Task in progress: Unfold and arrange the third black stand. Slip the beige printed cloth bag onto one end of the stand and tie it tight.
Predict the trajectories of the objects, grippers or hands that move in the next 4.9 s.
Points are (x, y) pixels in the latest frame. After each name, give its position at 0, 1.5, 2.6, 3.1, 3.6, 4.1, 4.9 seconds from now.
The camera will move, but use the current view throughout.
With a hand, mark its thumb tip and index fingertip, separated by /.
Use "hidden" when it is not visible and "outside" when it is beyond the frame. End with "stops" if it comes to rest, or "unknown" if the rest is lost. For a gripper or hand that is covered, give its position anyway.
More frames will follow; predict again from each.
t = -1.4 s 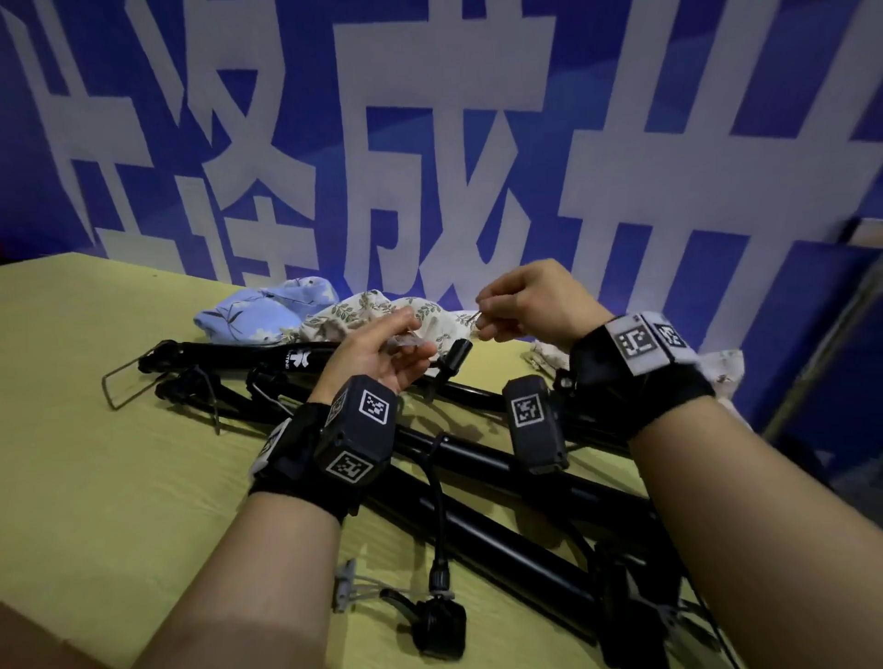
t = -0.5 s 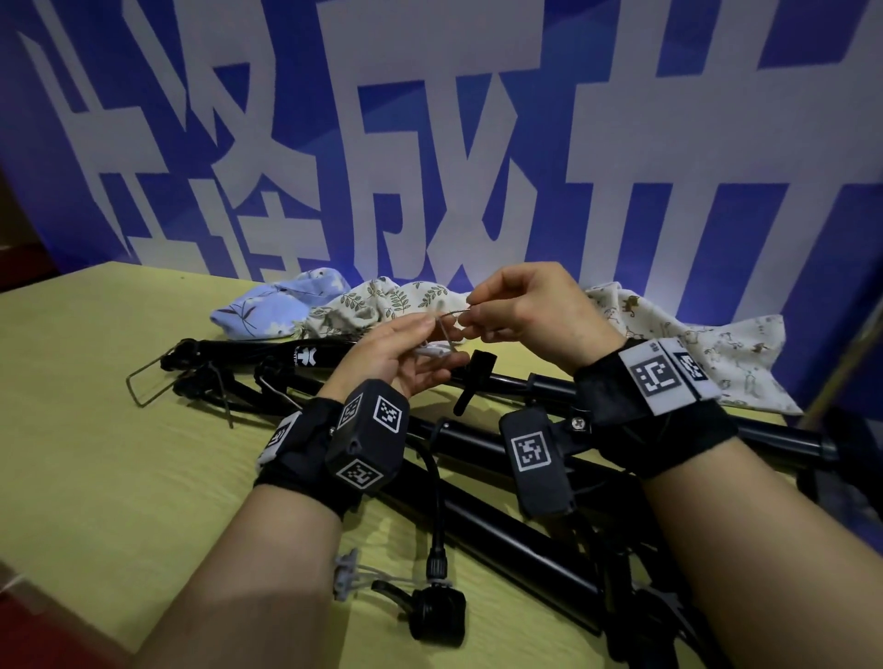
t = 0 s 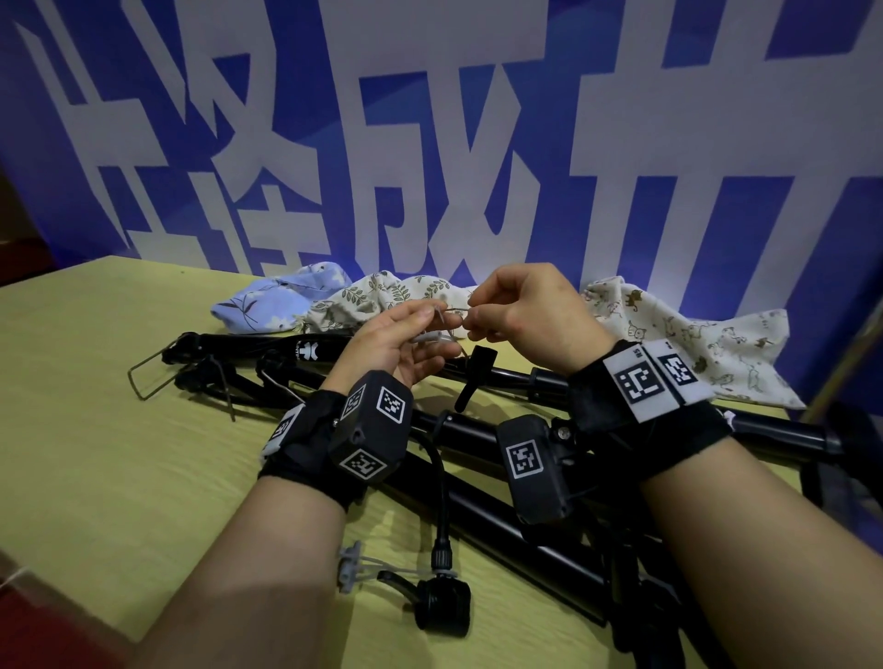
beige printed drawstring cloth bag: (690, 342) (690, 342) (604, 308) (515, 300) (477, 300) (477, 309) (434, 309)
left hand: (429, 307)/(446, 305) (449, 331)/(464, 334) (436, 326)/(454, 314) (430, 325)/(441, 318) (453, 323)/(436, 321) (446, 313)/(455, 324) (363, 235)/(379, 236)
right hand: (471, 313)/(472, 309) (452, 329)/(464, 328) (570, 318)/(578, 312) (575, 235)/(567, 224) (533, 271)/(524, 248) (472, 261)/(480, 241) (522, 274)/(509, 283)

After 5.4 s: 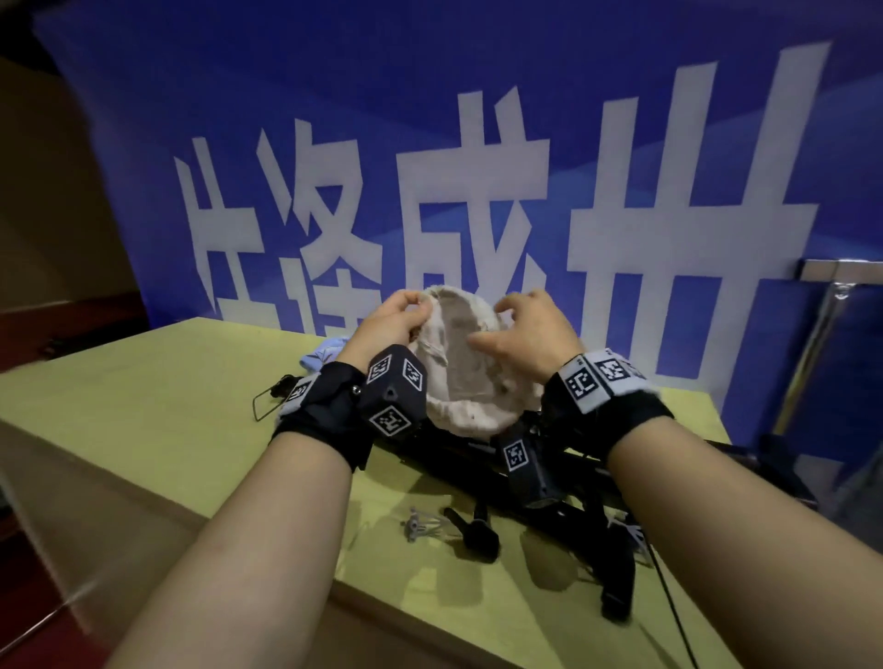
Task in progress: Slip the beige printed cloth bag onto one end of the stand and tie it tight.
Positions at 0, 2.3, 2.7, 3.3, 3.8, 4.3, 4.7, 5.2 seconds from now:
black folding stand (pump-like, with hose and wire foot): (287, 388) (430, 402) (424, 407) (434, 343) (471, 378) (474, 405) (461, 406) (472, 331)
beige printed drawstring cloth bag: (466, 366) (373, 347) (373, 349) (387, 340) (418, 356) (430, 353) (409, 358) (390, 316)
left hand: (434, 303)/(437, 307) (331, 283)/(338, 293) (329, 292)/(341, 295) (326, 290)/(329, 291) (365, 301)/(367, 310) (397, 313)/(400, 320) (378, 332)/(390, 329) (307, 301)/(310, 288)
right hand: (469, 332)/(494, 311) (484, 410)/(490, 408) (478, 406)/(487, 406) (501, 332)/(502, 343) (572, 375)/(580, 386) (513, 376)/(522, 378) (472, 407)/(480, 404) (496, 360)/(499, 353)

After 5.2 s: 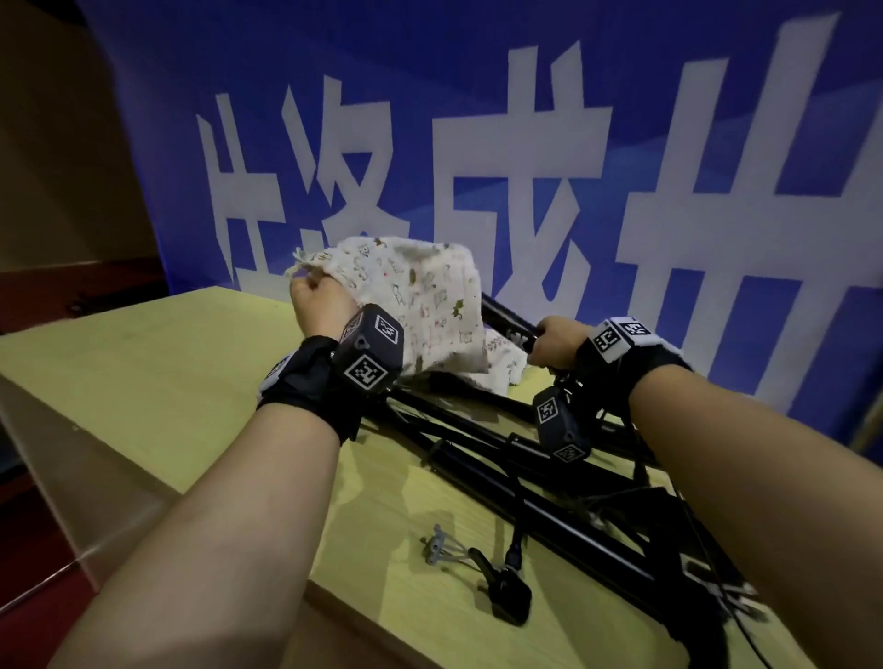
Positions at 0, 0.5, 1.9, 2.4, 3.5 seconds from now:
black folding stand (pump-like, with hose and wire foot): (508, 324) (578, 278) (630, 268) (666, 287) (692, 315)
beige printed drawstring cloth bag: (421, 303) (496, 383) (469, 362) (476, 383) (458, 378)
left hand: (326, 278)/(330, 265) (418, 295)/(438, 289) (441, 308)/(437, 326) (462, 334)/(460, 335) (414, 352)/(408, 335)
right hand: (531, 359)/(534, 350) (582, 339)/(587, 341) (585, 271)/(587, 306) (630, 284)/(611, 307) (639, 295)/(627, 304)

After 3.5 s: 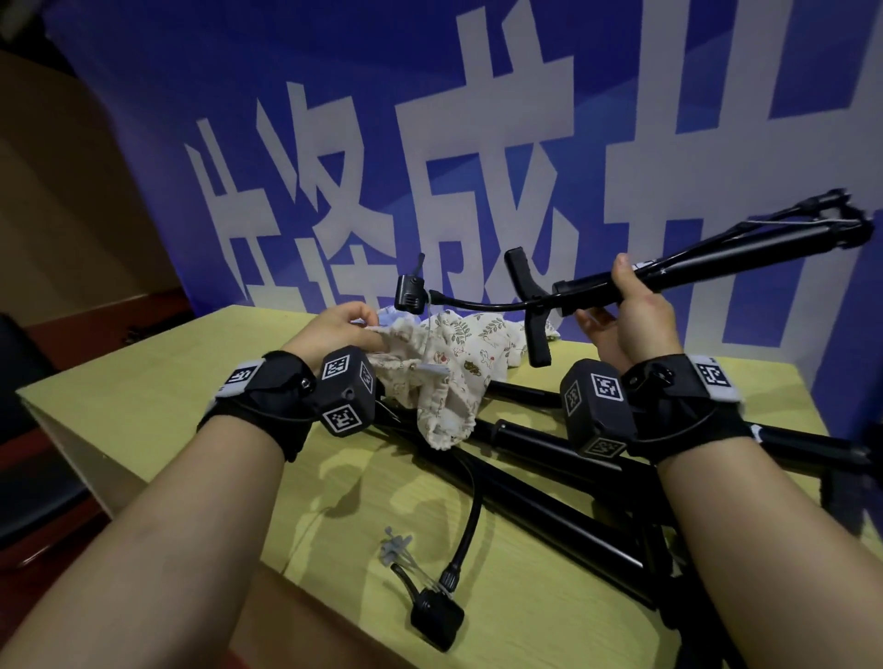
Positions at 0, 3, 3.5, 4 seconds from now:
black folding stand (pump-like, with hose and wire foot): (676, 270) (636, 272) (627, 276) (590, 266)
beige printed drawstring cloth bag: (435, 370) hidden (449, 371) (443, 328)
right hand: (613, 257)/(606, 268) (477, 326)/(472, 286) (464, 343)/(453, 301) (468, 333)/(468, 310)

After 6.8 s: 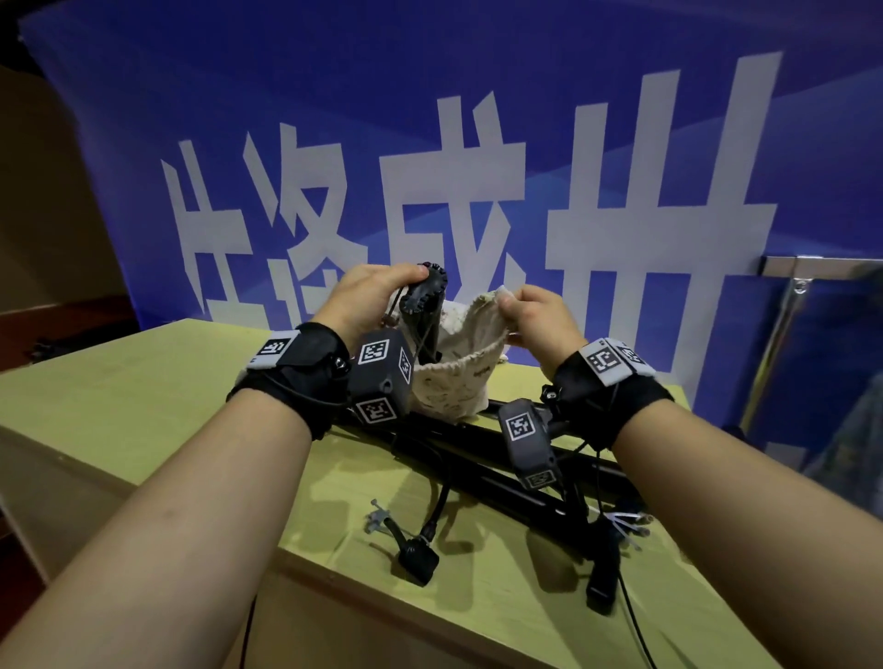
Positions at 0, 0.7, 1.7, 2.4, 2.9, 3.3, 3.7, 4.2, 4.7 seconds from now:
black folding stand (pump-like, with hose and wire foot): (421, 310) (438, 320) (447, 293) (461, 325) (461, 331) (450, 321) (457, 317) (466, 322) (492, 328)
beige printed drawstring cloth bag: (458, 359) (469, 373) (459, 372) (472, 376) (485, 360) (489, 357) (497, 357) (501, 366) (493, 381)
left hand: (424, 267)/(431, 283) (443, 278)/(436, 290) (455, 247)/(428, 285) (463, 281)/(433, 291) (470, 292)/(453, 298) (447, 278)/(440, 287) (460, 269)/(450, 280) (469, 275)/(456, 286) (495, 289)/(473, 302)
right hand: (498, 291)/(502, 315) (491, 357)/(499, 365) (459, 336)/(459, 351) (489, 336)/(479, 340) (537, 305)/(519, 297) (548, 312)/(530, 309) (547, 310)/(534, 312) (553, 336)/(537, 309) (502, 312)/(496, 308)

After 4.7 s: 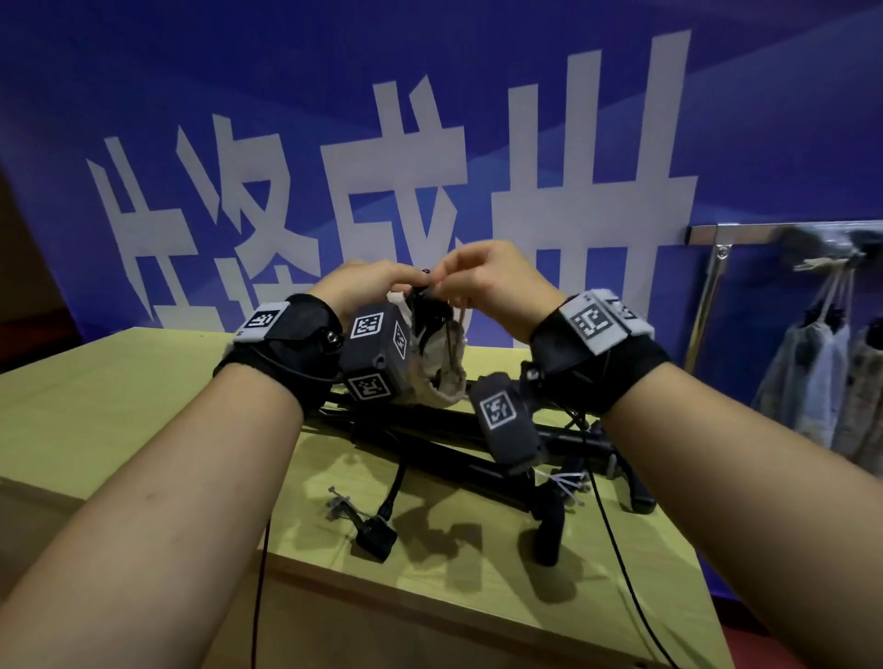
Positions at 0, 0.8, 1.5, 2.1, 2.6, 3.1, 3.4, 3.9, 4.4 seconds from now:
black folding stand (pump-like, with hose and wire foot): (430, 309) (422, 283) (419, 284) (426, 311) (430, 328) (419, 297) (410, 278) stops
beige printed drawstring cloth bag: (439, 361) (417, 368) (421, 364) (431, 362) (426, 360) (428, 357) (433, 355) (435, 358) (424, 361)
left hand: (432, 271)/(414, 286) (420, 273)/(403, 286) (424, 274)/(411, 285) (428, 281)/(417, 289) (437, 309)/(422, 314) (422, 271)/(401, 285) (411, 248)/(397, 273) (398, 246)/(398, 259) (395, 248)/(395, 258)
right hand: (436, 292)/(428, 289) (387, 332)/(414, 300) (414, 305)/(420, 319) (427, 284)/(429, 305) (441, 263)/(438, 286) (447, 259)/(448, 274) (451, 286)/(454, 304) (444, 303)/(442, 314) (432, 305)/(431, 312)

